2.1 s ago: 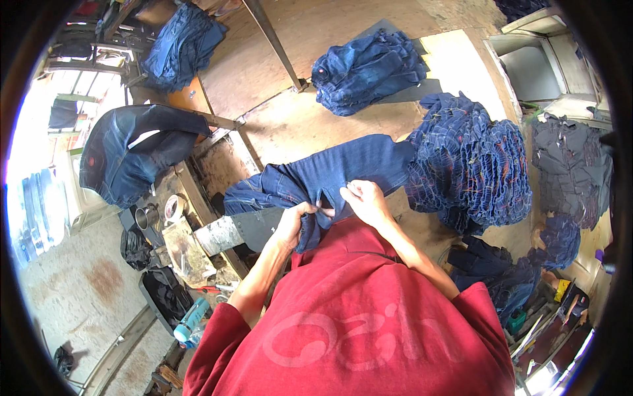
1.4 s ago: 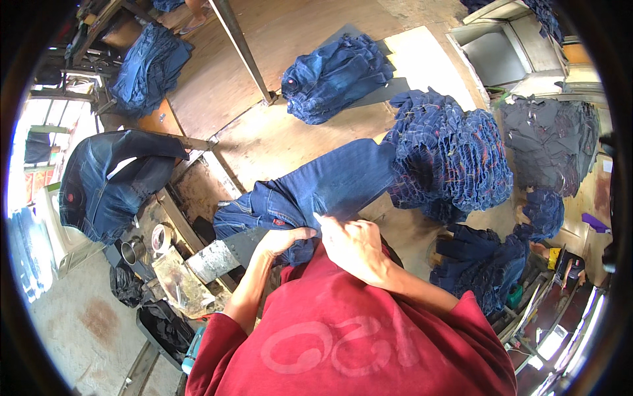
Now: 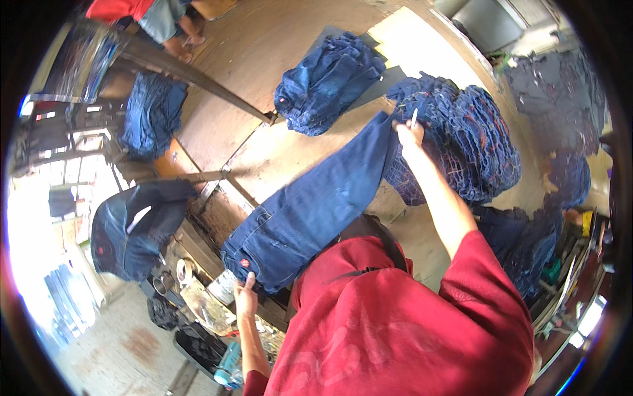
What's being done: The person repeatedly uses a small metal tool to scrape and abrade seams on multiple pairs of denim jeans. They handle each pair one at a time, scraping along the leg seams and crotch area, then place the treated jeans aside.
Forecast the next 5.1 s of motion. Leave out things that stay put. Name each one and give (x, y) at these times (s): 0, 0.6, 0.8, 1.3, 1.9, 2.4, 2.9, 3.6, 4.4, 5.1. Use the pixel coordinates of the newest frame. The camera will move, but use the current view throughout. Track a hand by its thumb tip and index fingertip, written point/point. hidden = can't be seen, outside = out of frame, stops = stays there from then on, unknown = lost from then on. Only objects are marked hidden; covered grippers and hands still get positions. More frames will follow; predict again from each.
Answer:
blue denim jeans: (307, 213) (304, 212) (308, 209) (336, 160) (290, 231) (294, 229) (292, 219) (296, 218) (297, 214) (300, 220)
small metal scraping tool: (413, 119) (381, 165) (408, 119) (346, 206) (311, 228) (310, 223) (292, 228) (298, 230) (295, 224) (304, 233)
left hand: (250, 272)/(245, 263) (274, 267)/(265, 253) (303, 264)/(300, 257) (278, 174)/(293, 161) (267, 292)/(265, 292) (294, 181)/(289, 180) (296, 169)/(285, 171) (289, 164)/(285, 162) stops
right hand: (389, 124)/(402, 127) (366, 167)/(366, 171) (388, 122)/(394, 126) (344, 218)/(352, 201) (310, 230)/(302, 231) (314, 225)/(311, 220) (293, 228)/(288, 222) (299, 231)/(294, 226) (298, 224)/(294, 222) (303, 232)/(301, 232)

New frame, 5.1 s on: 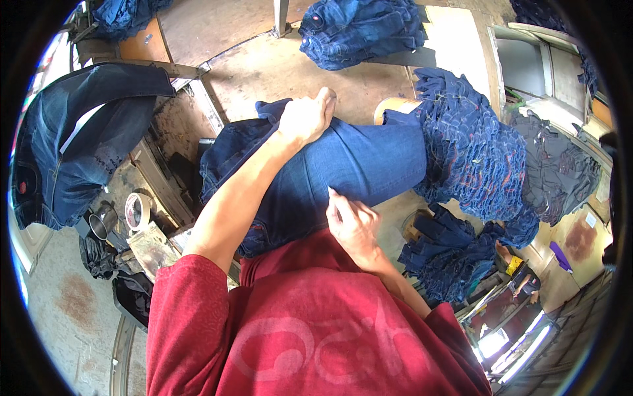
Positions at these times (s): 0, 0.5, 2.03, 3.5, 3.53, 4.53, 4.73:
blue denim jeans: (318, 173) (319, 171) (322, 173) (350, 169) (350, 167) (342, 179) (331, 190)
small metal scraping tool: (333, 198) (335, 197) (345, 185) (351, 180) (350, 178) (351, 181) (353, 185)
left hand: (334, 102)/(329, 97) (334, 102)/(327, 97) (313, 182)/(308, 173) (327, 197)/(324, 182) (325, 194)/(321, 186) (331, 204)/(328, 214) (318, 213)/(321, 215)
right hand: (332, 196)/(332, 195) (335, 195)/(333, 191) (335, 183)/(346, 179) (333, 183)/(336, 177) (335, 180)/(340, 180) (344, 184)/(351, 191) (348, 188)/(352, 193)

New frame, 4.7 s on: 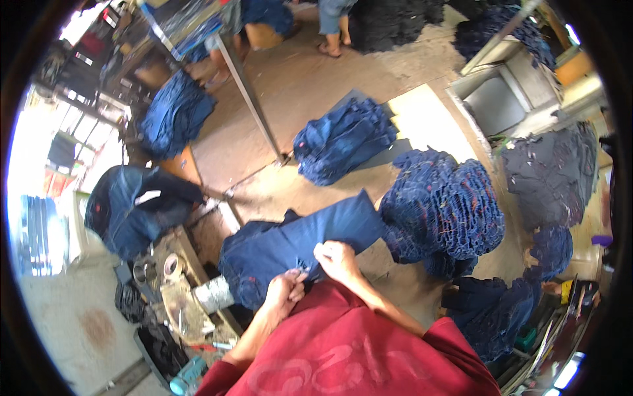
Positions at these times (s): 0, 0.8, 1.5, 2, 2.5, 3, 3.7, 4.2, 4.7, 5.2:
blue denim jeans: (297, 246) (306, 237) (307, 252) (314, 244) (383, 198) (382, 148) (338, 141) stops
blue denim jeans: hidden hidden hidden hidden hidden hidden hidden (504, 185) (462, 98) (374, 223)
small metal scraping tool: (320, 247) (322, 253) (381, 210) (406, 190) (433, 156) (430, 251) (502, 194) (534, 173) (508, 69) (389, 223)
left hand: (297, 271)/(300, 271) (300, 280)/(299, 245) (245, 273)/(229, 271) (257, 275)/(244, 284) (347, 215)/(322, 197) (415, 134)/(393, 116) (334, 205)/(335, 203) (378, 238)/(379, 229) (451, 146)/(449, 143) (363, 177)/(367, 181)
right hand: (315, 248)/(321, 254) (321, 250)/(331, 249) (375, 213)/(388, 213) (385, 193)/(397, 197) (425, 156)/(431, 165) (416, 250)/(427, 262) (494, 190)/(497, 191) (480, 170)/(486, 166) (483, 64)/(493, 62) (379, 235)/(384, 221)

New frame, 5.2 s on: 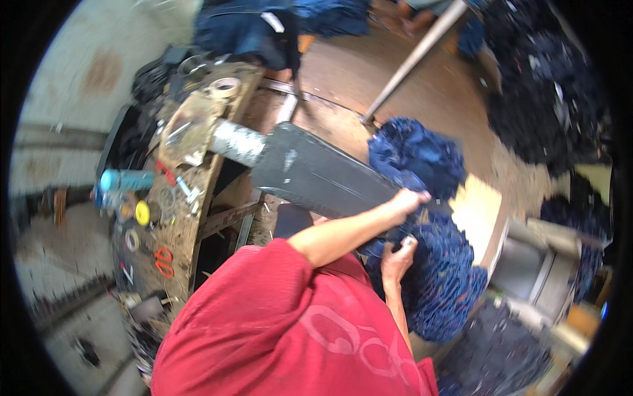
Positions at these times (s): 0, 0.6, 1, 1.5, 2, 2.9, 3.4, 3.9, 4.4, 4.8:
blue denim jeans: (398, 230) (332, 188) (330, 189) (338, 190) (333, 181) (340, 179) stops
small metal scraping tool: (408, 242) (375, 221) (421, 211) (434, 200) (357, 193) (316, 169) stops
left hand: (426, 193)/(423, 199) (266, 149)/(272, 151) (252, 157)/(259, 153) (314, 172)/(322, 161) (320, 161)/(320, 146) (325, 156)/(326, 149) (324, 156)/(324, 150) stops
right hand: (392, 241)/(405, 236) (355, 223)/(371, 210) (413, 205)/(416, 210) (426, 198)/(435, 201) (355, 196)/(359, 195) (316, 168)/(316, 166) stops

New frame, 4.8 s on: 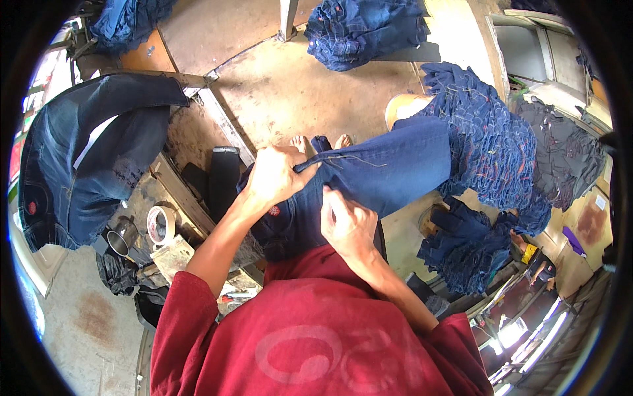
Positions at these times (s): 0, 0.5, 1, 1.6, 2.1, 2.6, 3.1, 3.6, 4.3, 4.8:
small metal scraping tool: (328, 196) (328, 196) (340, 193) (439, 135) (335, 191) (331, 200) (332, 193) (336, 192) stops
left hand: (313, 166)/(302, 164) (317, 170)/(304, 164) (312, 161)/(304, 149) (329, 173)/(316, 154) (325, 159)/(314, 149) (328, 160)/(315, 150) (327, 159)/(314, 153) (327, 156)/(316, 150) (327, 154)/(314, 150) (324, 156)/(310, 153)
right hand: (327, 198)/(326, 191) (330, 200)/(329, 195) (345, 196)/(352, 184) (429, 133)/(435, 141) (337, 199)/(338, 187) (331, 199)/(331, 194) (333, 199)/(334, 192) (336, 197)/(336, 193) stops

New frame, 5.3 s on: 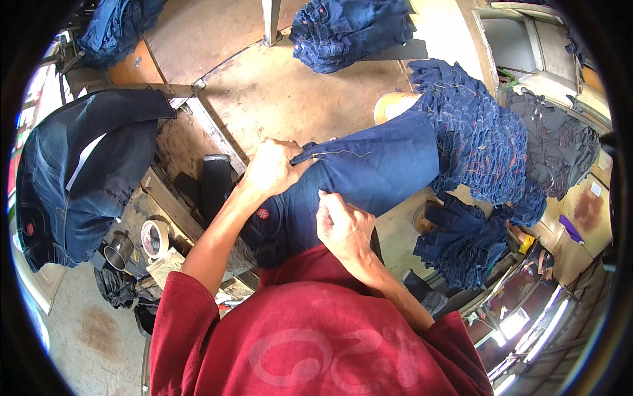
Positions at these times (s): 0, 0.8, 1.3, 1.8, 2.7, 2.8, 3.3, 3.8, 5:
blue denim jeans: (340, 178) (340, 175) (342, 180) (344, 160) (393, 164) (404, 159) (455, 145) (372, 155) (347, 183)
small metal scraping tool: (323, 200) (317, 192) (374, 187) (451, 162) (522, 139) (522, 136) (580, 171) (313, 224) (436, 178)
left hand: (313, 163)/(301, 157) (315, 163)/(303, 158) (313, 165)/(299, 151) (402, 199)/(412, 167) (252, 205)/(236, 200) (267, 170)/(258, 162) (436, 193)/(447, 162) (420, 174)/(416, 170) (387, 151)/(343, 111)
right hand: (325, 202)/(325, 204) (316, 194)/(317, 192) (378, 197)/(378, 188) (456, 131)/(443, 127) (515, 120)/(513, 129) (517, 117)/(516, 127) (573, 147)/(567, 172) (315, 216)/(319, 212) (444, 182)/(448, 176)

